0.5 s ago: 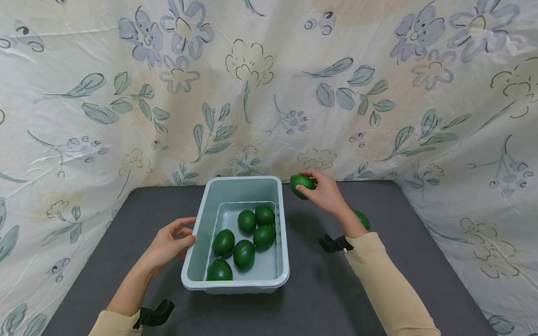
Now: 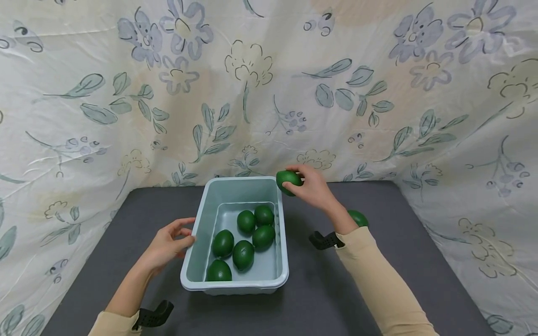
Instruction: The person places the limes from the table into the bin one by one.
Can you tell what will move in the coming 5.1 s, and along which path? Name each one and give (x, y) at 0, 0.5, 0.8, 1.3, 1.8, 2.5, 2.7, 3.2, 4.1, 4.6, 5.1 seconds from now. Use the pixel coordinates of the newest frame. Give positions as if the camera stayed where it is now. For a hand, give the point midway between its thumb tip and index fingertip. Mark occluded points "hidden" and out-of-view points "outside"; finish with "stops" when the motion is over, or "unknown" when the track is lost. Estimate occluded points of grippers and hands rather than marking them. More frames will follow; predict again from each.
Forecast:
green lime: (288, 182) (272, 184) (265, 185) (253, 188) (243, 193) (244, 234) stops
right hand: (286, 177) (270, 179) (261, 181) (249, 185) (239, 189) (241, 186) (246, 186) (267, 185) (316, 191) (344, 200) (359, 208)

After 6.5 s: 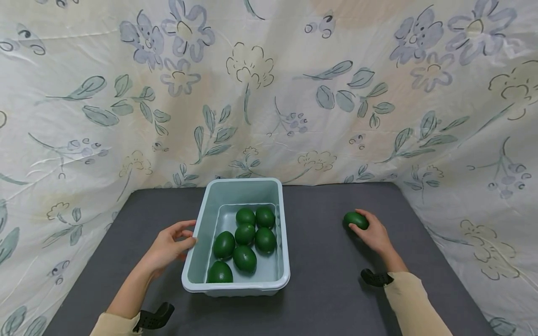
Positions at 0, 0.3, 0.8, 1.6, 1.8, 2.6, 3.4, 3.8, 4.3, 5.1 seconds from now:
green lime: (356, 221) (355, 218) (354, 211) (334, 201) (326, 197) (299, 186) (269, 187) (258, 195) (246, 203) (265, 271)
right hand: (356, 217) (355, 214) (352, 207) (331, 197) (324, 194) (297, 183) (266, 186) (253, 194) (242, 201) unknown

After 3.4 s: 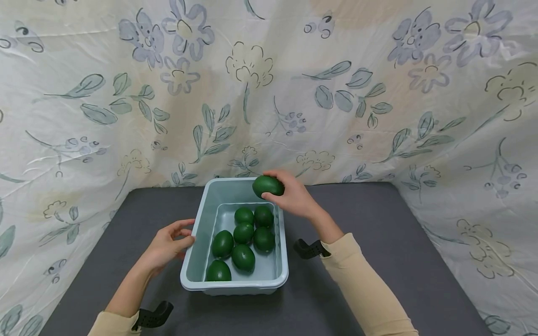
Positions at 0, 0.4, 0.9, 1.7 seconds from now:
green lime: (268, 187) (257, 195) (245, 202) (263, 270)
right hand: (265, 185) (252, 193) (241, 200) unknown

